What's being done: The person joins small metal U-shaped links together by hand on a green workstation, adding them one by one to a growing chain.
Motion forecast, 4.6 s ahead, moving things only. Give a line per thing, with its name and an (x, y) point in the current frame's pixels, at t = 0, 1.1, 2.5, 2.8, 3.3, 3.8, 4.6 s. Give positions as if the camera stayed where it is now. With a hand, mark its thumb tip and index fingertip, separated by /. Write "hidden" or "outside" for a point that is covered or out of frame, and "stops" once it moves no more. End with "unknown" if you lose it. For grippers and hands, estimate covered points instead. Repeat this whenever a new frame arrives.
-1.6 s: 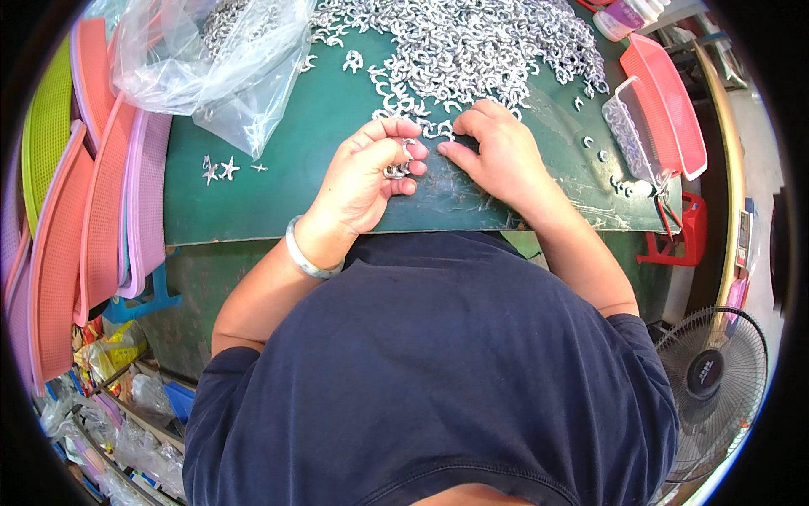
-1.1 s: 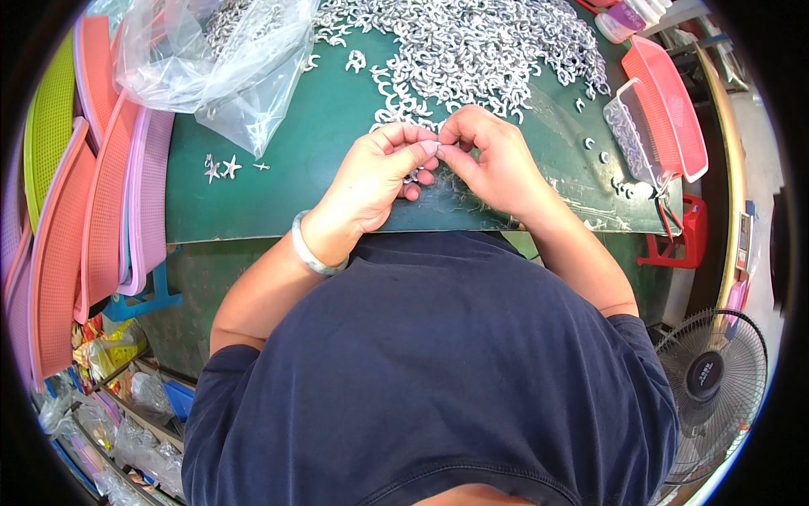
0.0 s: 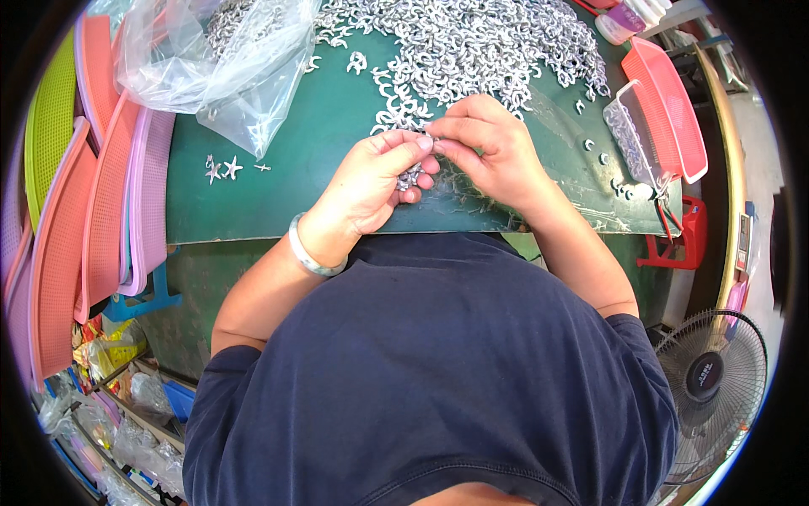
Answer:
bunch of silver U-shaped links: (410, 177) (393, 174) (396, 171) (401, 177) (384, 167) (394, 179) (380, 170)
left hand: (425, 140)/(431, 147) (412, 155)/(399, 145) (407, 139)/(416, 135) (417, 140)/(418, 143) (390, 134)/(396, 140) (406, 140)/(412, 144) (388, 138)/(389, 138)
right hand: (442, 148)/(435, 126) (433, 135)/(438, 126) (441, 134)/(441, 132) (434, 129)/(429, 124) (429, 143)/(431, 129) (428, 146)/(425, 133) (442, 137)/(439, 125)

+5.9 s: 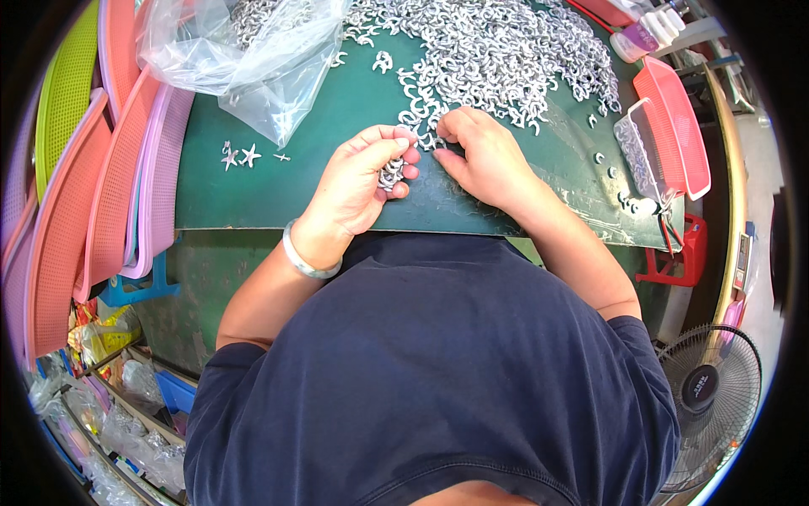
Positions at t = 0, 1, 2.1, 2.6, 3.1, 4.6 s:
left hand: (402, 139)/(411, 139) (393, 142)/(400, 142) (413, 135)/(421, 130) (401, 140)/(406, 139) (409, 141)/(414, 136) (388, 141)/(391, 133)
right hand: (442, 152)/(447, 141) (443, 139)/(443, 122) (446, 121)/(440, 120) (450, 139)/(448, 126) (451, 146)/(457, 137) (442, 153)/(437, 139)

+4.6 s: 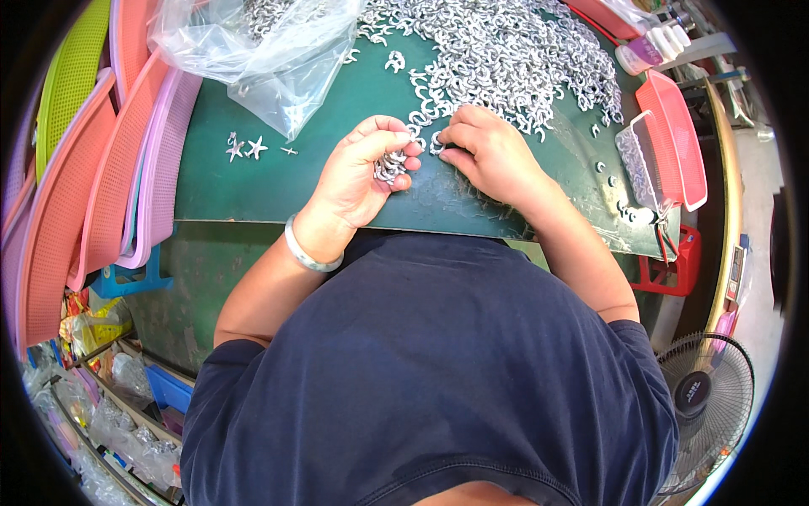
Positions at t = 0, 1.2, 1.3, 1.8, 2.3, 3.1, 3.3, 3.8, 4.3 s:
bunch of silver U-shaped links: (389, 166) (388, 166) (390, 166) (385, 166) (377, 166) (387, 170) (402, 170) (407, 163) (414, 163)
left hand: (398, 140)/(401, 132) (395, 135)/(400, 132) (399, 134)/(405, 128) (396, 133)/(394, 137) (387, 132)/(392, 124) (403, 134)/(405, 134) (415, 128)/(419, 134) (417, 122)/(423, 130) (423, 122)/(434, 127)
right hand: (449, 155)/(445, 141) (446, 134)/(447, 128) (447, 132)/(444, 128) (433, 146)/(434, 136) (424, 150)/(434, 138) (426, 148)/(432, 141) (429, 151)/(434, 143) (445, 150)/(443, 146) (447, 155)/(452, 146)

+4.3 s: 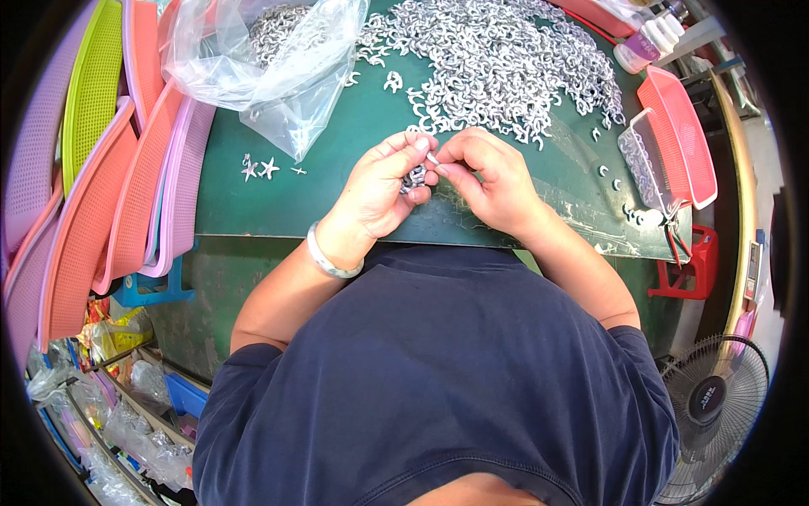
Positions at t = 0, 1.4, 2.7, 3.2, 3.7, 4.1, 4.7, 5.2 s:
silver U-shaped link: hidden hidden (422, 147) (423, 150) (410, 162) hidden hidden hidden
left hand: (419, 139)/(431, 144) (323, 44)/(326, 30) (395, 153)/(410, 150) (426, 203)/(414, 196) (406, 150)/(412, 148) (402, 137)/(407, 118) (414, 145)/(413, 133) (419, 146)/(420, 135)
right hand: (442, 169)/(446, 161) (431, 147)/(425, 138) (444, 156)/(447, 153) (429, 152)/(439, 149) (424, 170)/(432, 154) (432, 147)/(432, 140) stops

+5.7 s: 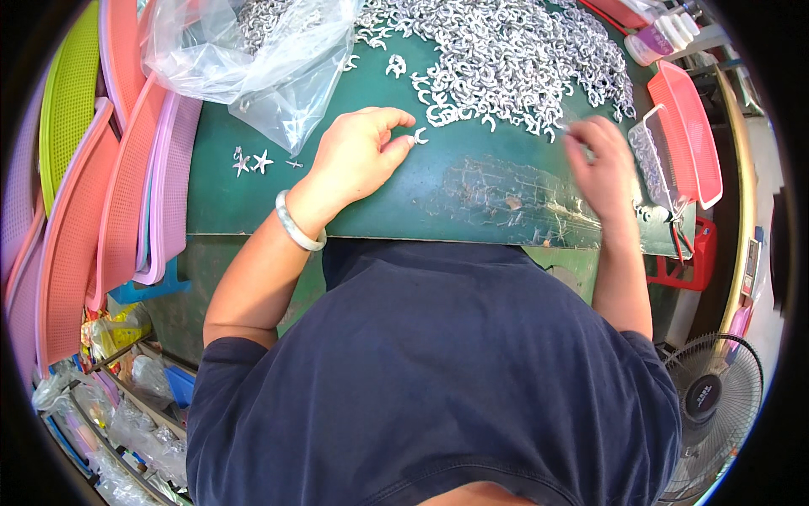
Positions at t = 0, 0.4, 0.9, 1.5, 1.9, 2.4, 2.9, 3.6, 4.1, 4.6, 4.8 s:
small bunch of silver U-shaped links: hidden hidden (408, 140) (456, 158) (454, 154) (457, 153) hidden hidden (484, 145) stops
silver U-shaped link: hidden hidden (673, 167) (478, 158) (496, 148) (502, 148) hidden hidden hidden hidden hidden
silver U-shaped link: hidden hidden hidden hidden hidden hidden hidden hidden (522, 126) (517, 123) (506, 125)
left hand: (408, 143)/(408, 123) (418, 143)/(409, 131) (437, 148)/(429, 140) (472, 168)/(468, 157) (488, 163)/(482, 151) (490, 157)/(489, 153) (485, 144)/(480, 141) (507, 135)/(514, 131) (496, 128)/(505, 126) (516, 130)/(514, 127) (509, 128)/(505, 126)
right hand: (570, 140)/(574, 137) (630, 181)/(633, 181) (671, 174)/(678, 168) (489, 162)/(490, 155) (512, 150)/(504, 149) (510, 156)/(505, 160) (535, 138)/(535, 124) (526, 137)/(527, 117) (525, 137)/(532, 128) (532, 128)/(523, 125) (533, 134)/(531, 122)

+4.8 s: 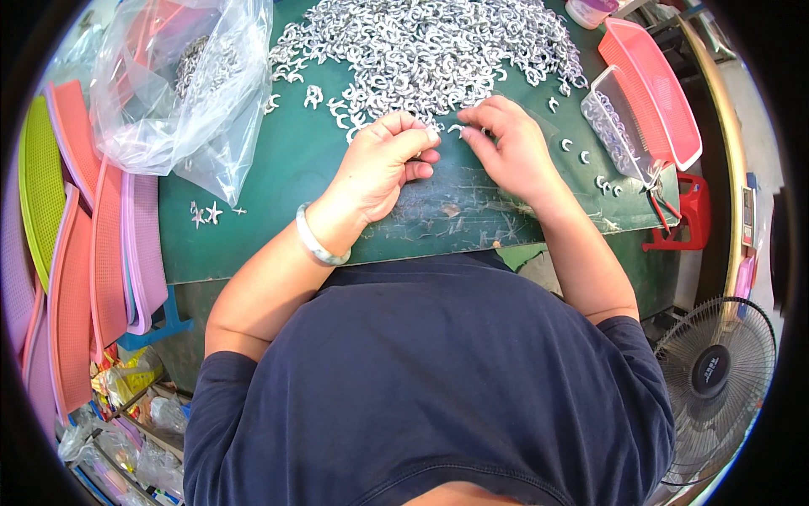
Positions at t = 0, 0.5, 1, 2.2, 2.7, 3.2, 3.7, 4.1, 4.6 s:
small bunch of silver U-shaped links: (410, 157) (411, 158) (409, 156) (439, 156) (423, 152) stops
left hand: (431, 133)/(429, 132) (425, 134)/(425, 125) (427, 129)/(425, 131) (452, 138)/(454, 139) (434, 134)/(441, 131) (442, 135)/(447, 132) (454, 135)/(458, 132) (436, 133)/(441, 130) (440, 134)/(447, 125)
right hand: (466, 132)/(462, 119) (461, 124)/(451, 130) (489, 112)/(488, 114) (490, 124)/(486, 110) (485, 132)/(479, 121) (482, 130)/(479, 126) (480, 130)/(479, 128) (483, 129)/(475, 118) (475, 135)/(475, 126)

